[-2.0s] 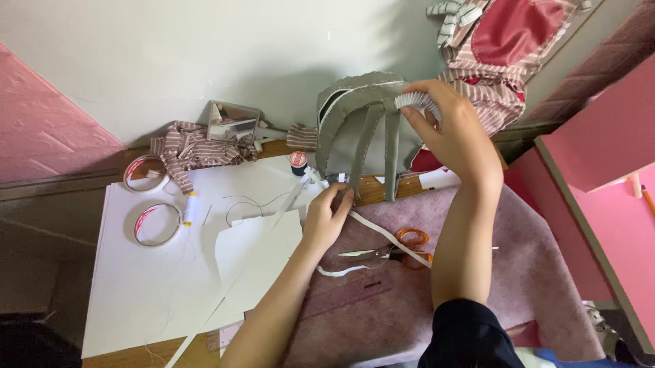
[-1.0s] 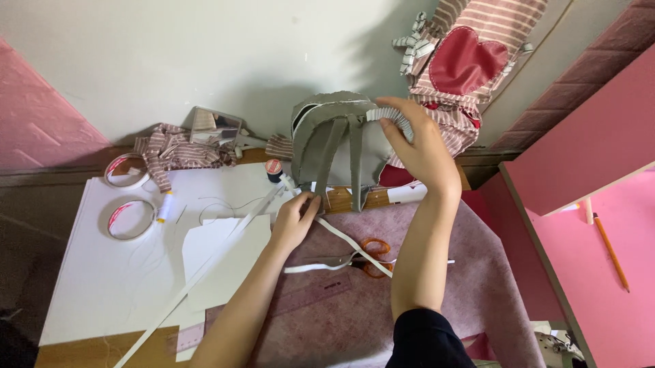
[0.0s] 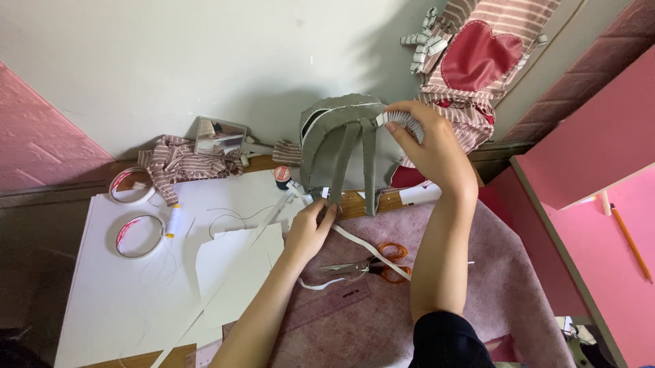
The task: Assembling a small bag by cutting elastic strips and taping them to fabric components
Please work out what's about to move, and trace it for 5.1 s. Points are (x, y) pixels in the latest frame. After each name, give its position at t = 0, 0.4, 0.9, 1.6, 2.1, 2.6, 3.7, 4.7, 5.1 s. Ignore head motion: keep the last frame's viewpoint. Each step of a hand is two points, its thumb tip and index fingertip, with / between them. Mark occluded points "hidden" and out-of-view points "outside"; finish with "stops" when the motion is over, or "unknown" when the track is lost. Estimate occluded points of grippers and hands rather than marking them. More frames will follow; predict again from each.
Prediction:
white accordion-folded paper strip: (403, 119) (400, 120) (392, 122) (390, 123) (387, 125) (402, 118) (419, 116) (397, 121) (391, 121)
right hand: (392, 127)/(386, 111) (387, 126)/(381, 110) (382, 126)/(374, 111) (380, 130)/(372, 112) (379, 133)/(371, 116) (386, 128)/(387, 113) (403, 111)/(405, 108) (383, 126)/(383, 103) (378, 129)/(379, 111)

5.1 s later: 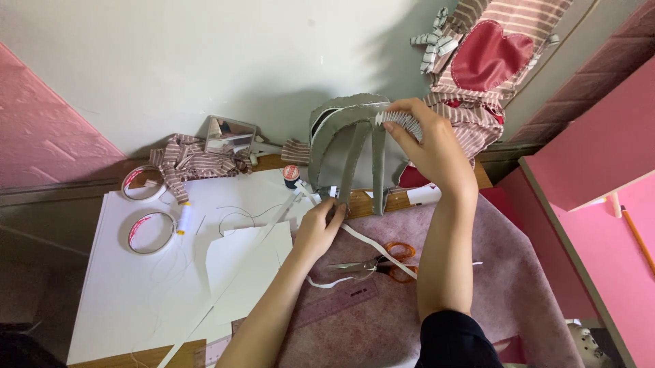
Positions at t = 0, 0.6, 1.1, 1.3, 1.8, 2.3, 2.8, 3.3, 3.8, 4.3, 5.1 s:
right hand: (388, 127)/(389, 110) (390, 123)/(387, 106) (391, 123)/(387, 110) (390, 122)/(386, 110) (395, 121)/(390, 108) (395, 127)/(383, 113) (387, 133)/(379, 114) stops

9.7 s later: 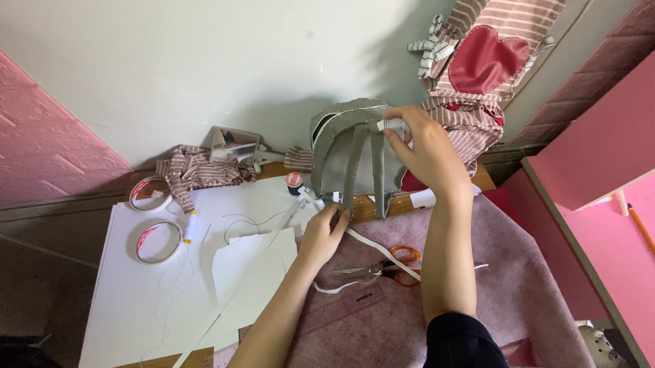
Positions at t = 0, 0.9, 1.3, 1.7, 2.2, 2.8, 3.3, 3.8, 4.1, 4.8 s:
white accordion-folded paper strip: (393, 124) (394, 121) (392, 125) (390, 125) (392, 119) (391, 117) (425, 113) (420, 153) (398, 190) (389, 198)
left hand: (348, 211)/(346, 220) (348, 212)/(345, 221) (348, 212)/(345, 218) (348, 211)/(346, 217) (349, 211)/(346, 219) (348, 210)/(349, 216) (347, 210)/(347, 214) (325, 207)/(316, 198) (347, 201)/(345, 181) (387, 235)/(385, 224)
right hand: (388, 134)/(384, 118) (390, 129)/(386, 116) (386, 133)/(380, 118) (384, 134)/(379, 118) (389, 126)/(382, 111) (391, 123)/(379, 106) (407, 113)/(409, 98) (416, 158)/(410, 136) (414, 177)/(397, 159) (399, 199)/(380, 180)

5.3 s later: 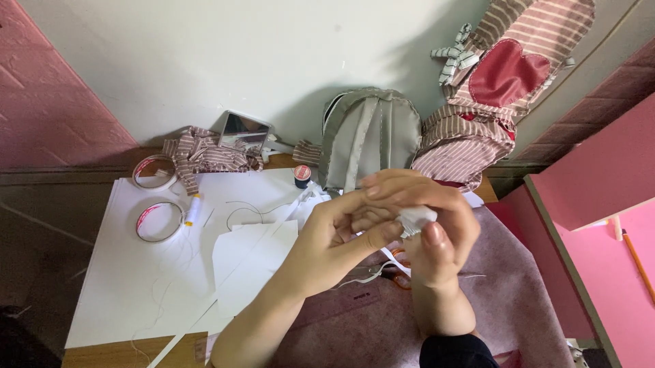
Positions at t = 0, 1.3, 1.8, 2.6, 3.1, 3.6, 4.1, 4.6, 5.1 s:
white accordion-folded paper strip: (413, 219) (401, 226) (401, 233) (402, 222) (388, 236) (382, 216) (383, 206) (386, 204) (391, 206)
left hand: (397, 230)/(403, 214) (387, 229)/(405, 217) (387, 232)/(395, 221) (382, 217)/(407, 211) (383, 229)/(400, 224) (378, 223)/(392, 207) (377, 218)/(387, 195) (371, 215)/(374, 186) (380, 220)/(389, 185)
right hand: (432, 227)/(402, 204) (411, 242)/(410, 213) (383, 258)/(405, 216) (398, 239)/(407, 210) (381, 259)/(390, 215) (375, 240)/(402, 203) (386, 218)/(399, 195) (387, 219)/(407, 196) (389, 214)/(409, 205)

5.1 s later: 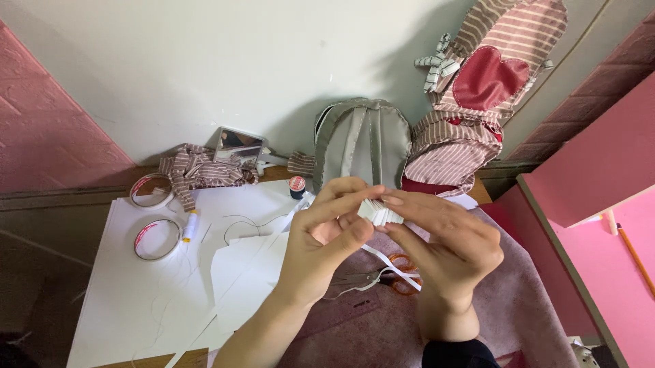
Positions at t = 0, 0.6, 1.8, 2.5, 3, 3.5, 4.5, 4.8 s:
white accordion-folded paper strip: (380, 213) (383, 205) (449, 136) (420, 122) (406, 116) (404, 127) (416, 125) (421, 122)
small gray fabric backpack: (361, 148) (361, 148) (361, 148) (360, 150) (362, 155) (361, 158) (363, 161) (364, 164)
left hand: (369, 227)/(377, 192) (368, 218)/(378, 180) (363, 185)/(370, 164) (361, 197)/(337, 178) (350, 193)/(345, 188) (356, 191)/(352, 192) (357, 194)/(357, 195) (357, 195)/(362, 196)
right hand: (379, 220)/(397, 211) (377, 206)/(396, 199) (442, 144)/(466, 127) (416, 129)/(427, 111) (404, 122)/(410, 107) (401, 132)/(395, 118) (416, 135)/(406, 122) (416, 132)/(419, 113)

